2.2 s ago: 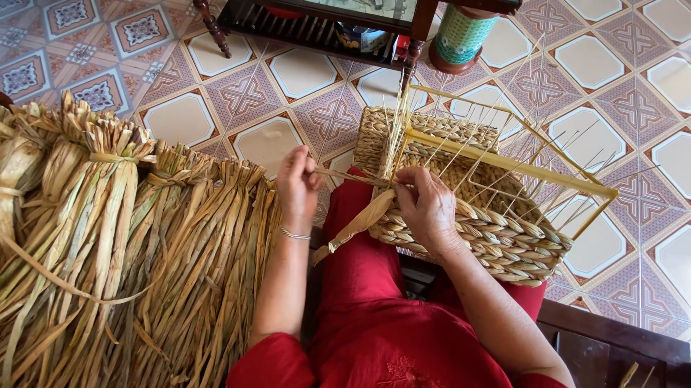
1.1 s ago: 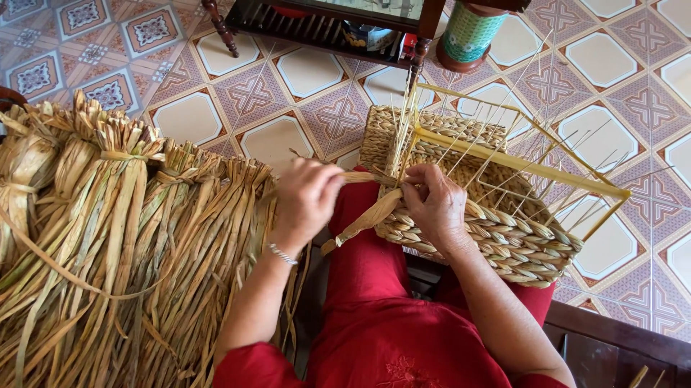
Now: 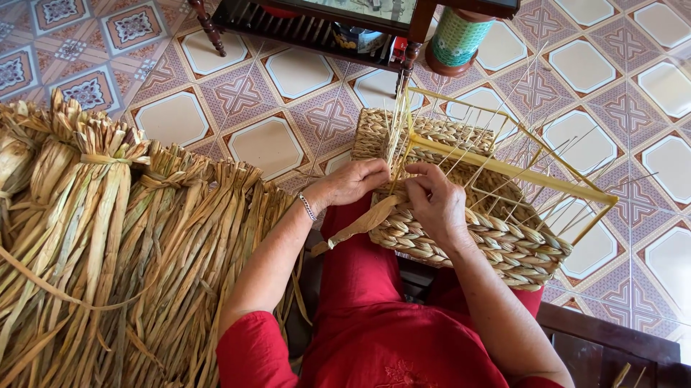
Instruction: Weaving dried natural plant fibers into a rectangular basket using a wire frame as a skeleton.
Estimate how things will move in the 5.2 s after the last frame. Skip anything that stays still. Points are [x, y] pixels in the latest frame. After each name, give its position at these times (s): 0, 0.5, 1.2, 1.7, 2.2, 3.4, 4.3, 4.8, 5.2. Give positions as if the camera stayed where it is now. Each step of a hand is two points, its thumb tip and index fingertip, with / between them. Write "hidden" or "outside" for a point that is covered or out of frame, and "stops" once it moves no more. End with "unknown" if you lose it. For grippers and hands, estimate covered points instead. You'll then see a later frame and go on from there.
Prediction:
partly woven basket on yellow wire frame: [482, 203] [482, 201] [481, 199] [477, 201] [506, 145] [447, 187] [424, 180] [441, 180] [437, 181]
long dried fiber strand: [318, 178] [316, 165] [324, 177] [312, 160] [374, 156] [374, 268] [463, 307] [461, 318] [446, 316]
short dried fiber strand: [360, 224] [360, 223] [373, 211] [383, 177] [500, 69] [494, 193] [482, 170] [489, 185] [487, 228]
left hand: [388, 179]/[386, 180] [393, 178]/[389, 183] [381, 226]/[366, 204] [367, 164]/[373, 149] [356, 183]/[353, 187] [352, 201]/[330, 164] [512, 214]/[506, 218] [543, 257]/[548, 238] [485, 233]/[486, 232]
right hand: [408, 184]/[410, 169] [399, 187]/[410, 175] [399, 189]/[406, 179] [386, 189]/[403, 186] [559, 99]/[591, 104] [557, 231]/[562, 217] [543, 228]/[547, 221] [542, 224]/[544, 218] [541, 217]/[540, 220]

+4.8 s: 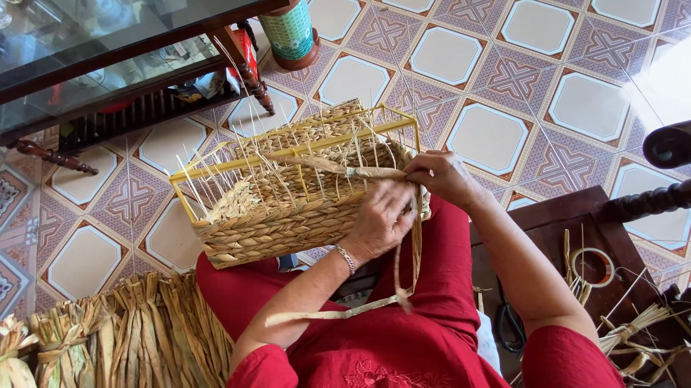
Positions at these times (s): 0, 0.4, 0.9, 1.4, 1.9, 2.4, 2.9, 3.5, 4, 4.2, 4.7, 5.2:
long dried fiber strand: [389, 301] [376, 306] [370, 305] [415, 307] [283, 158] [285, 158] [289, 155] [266, 230] [273, 244] [259, 253] [264, 262] [263, 291]
short dried fiber strand: [345, 169] [369, 205] [379, 195] [348, 212] [365, 202] [384, 193] [381, 218] [374, 237] [385, 202] [373, 187] [336, 142] [326, 187]
left hand: [415, 209]/[410, 189] [373, 210]/[371, 209] [345, 222]/[373, 201] [405, 215]/[405, 206] [361, 205]/[356, 192] [390, 206]/[393, 201] [374, 179]/[389, 186] [345, 197]/[345, 193] [369, 214]/[368, 207] [362, 191]/[362, 184] [370, 175]/[368, 171] [386, 218]/[384, 198]
right hand: [409, 174]/[408, 168] [404, 168]/[407, 170] [401, 165]/[405, 155] [404, 169]/[399, 167] [402, 179]/[397, 174] [406, 177]/[401, 173] [404, 176]/[400, 171] [394, 176]/[395, 172] [386, 185]/[383, 177] [388, 191]/[379, 180] [394, 182]/[391, 174] [386, 180]/[385, 180]

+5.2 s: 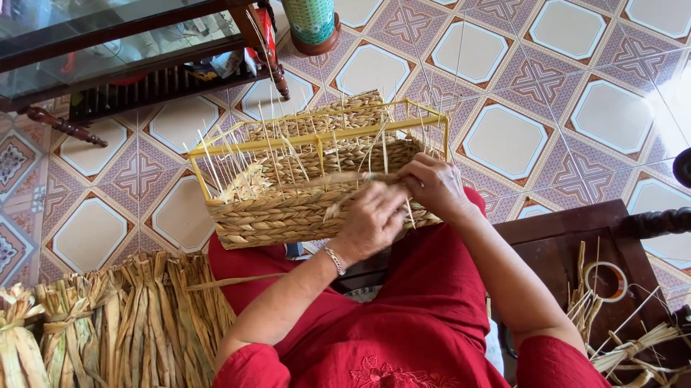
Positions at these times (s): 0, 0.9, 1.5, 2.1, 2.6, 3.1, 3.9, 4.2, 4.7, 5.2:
long dried fiber strand: [275, 276] [280, 268] [316, 194] [281, 186] [271, 210] [261, 202] [261, 205] [306, 233] [332, 254] [334, 241]
short dried fiber strand: [345, 177] [367, 183] [354, 191] [383, 232] [370, 230] [374, 196] [355, 161] [360, 197] [353, 192] [354, 185]
left hand: [406, 212]/[406, 192] [357, 202]/[351, 190] [393, 202]/[394, 193] [383, 199]/[391, 200] [342, 207]/[338, 205] [358, 203]/[357, 192] [378, 168]/[375, 170] [363, 203]/[378, 204] [331, 200]/[335, 185] [337, 194]/[328, 192]
right hand: [407, 174]/[406, 174] [405, 167]/[407, 150] [401, 178]/[400, 172] [390, 176]/[390, 174] [390, 172]/[395, 171] [381, 180]/[375, 171] [393, 175]/[390, 169] [377, 177]/[377, 173] [375, 179]/[377, 177] [383, 177]/[381, 166]

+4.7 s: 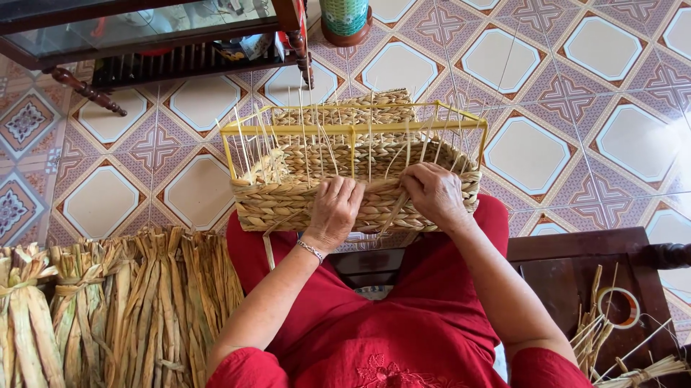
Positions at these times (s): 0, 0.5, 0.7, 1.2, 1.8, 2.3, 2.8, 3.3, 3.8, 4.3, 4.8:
black scissors: hidden hidden hidden [522, 318] [523, 316] [542, 295] [406, 259] [438, 262] [540, 319] [521, 277] [521, 277]
long dried fiber strand: [351, 246] [355, 232] [361, 238] [354, 238] [354, 238] [354, 238] [354, 238] [354, 238] [354, 238] [354, 238] [370, 238]
short dried fiber strand: [378, 186] [381, 179] [387, 182] [388, 180] [383, 175] [385, 174] [387, 177] [384, 176] [384, 176] [392, 174] [385, 186]
left hand: [355, 192]/[361, 177] [363, 186]/[355, 184] [372, 189]/[363, 190] [369, 193]/[359, 187] [364, 182]/[356, 182] [367, 184]/[361, 182] [367, 183]/[357, 184] [355, 179]/[351, 181] [323, 181]/[322, 183] [379, 180]/[367, 179] [367, 194]/[368, 192]
right hand: [403, 176]/[405, 174] [412, 175]/[412, 163] [421, 170]/[419, 164] [520, 235]/[520, 236] [520, 332]/[537, 321] [556, 303]/[538, 276] [435, 264]/[407, 247] [445, 269]/[442, 245] [532, 327]/[561, 315] [503, 273]/[510, 267] [401, 171]/[405, 168]

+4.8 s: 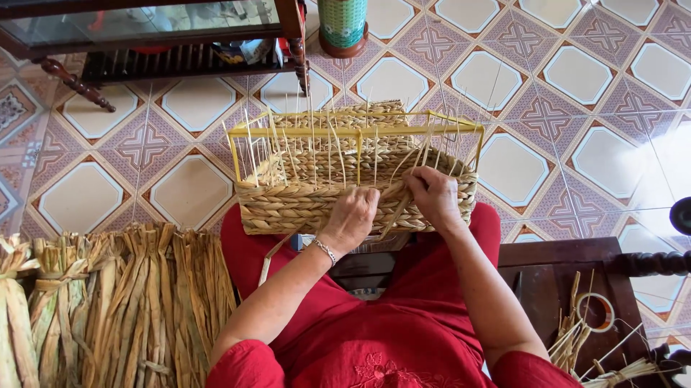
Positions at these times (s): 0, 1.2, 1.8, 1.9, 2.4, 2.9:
long dried fiber strand: [373, 239] [299, 137] [304, 250] [303, 254] [284, 142] [320, 213]
short dried fiber strand: [389, 189] [384, 193] [391, 238] [390, 237] [380, 230] [374, 226]
left hand: [370, 196]/[372, 194] [377, 182]/[384, 174] [379, 209]/[383, 210] [379, 208]/[386, 206] [341, 187]/[346, 159] [312, 222]/[298, 217]
right hand: [405, 175]/[409, 172] [400, 182]/[402, 177] [394, 180]/[395, 168] [394, 178]/[396, 166] [391, 182]/[396, 184] [392, 170]/[396, 172]

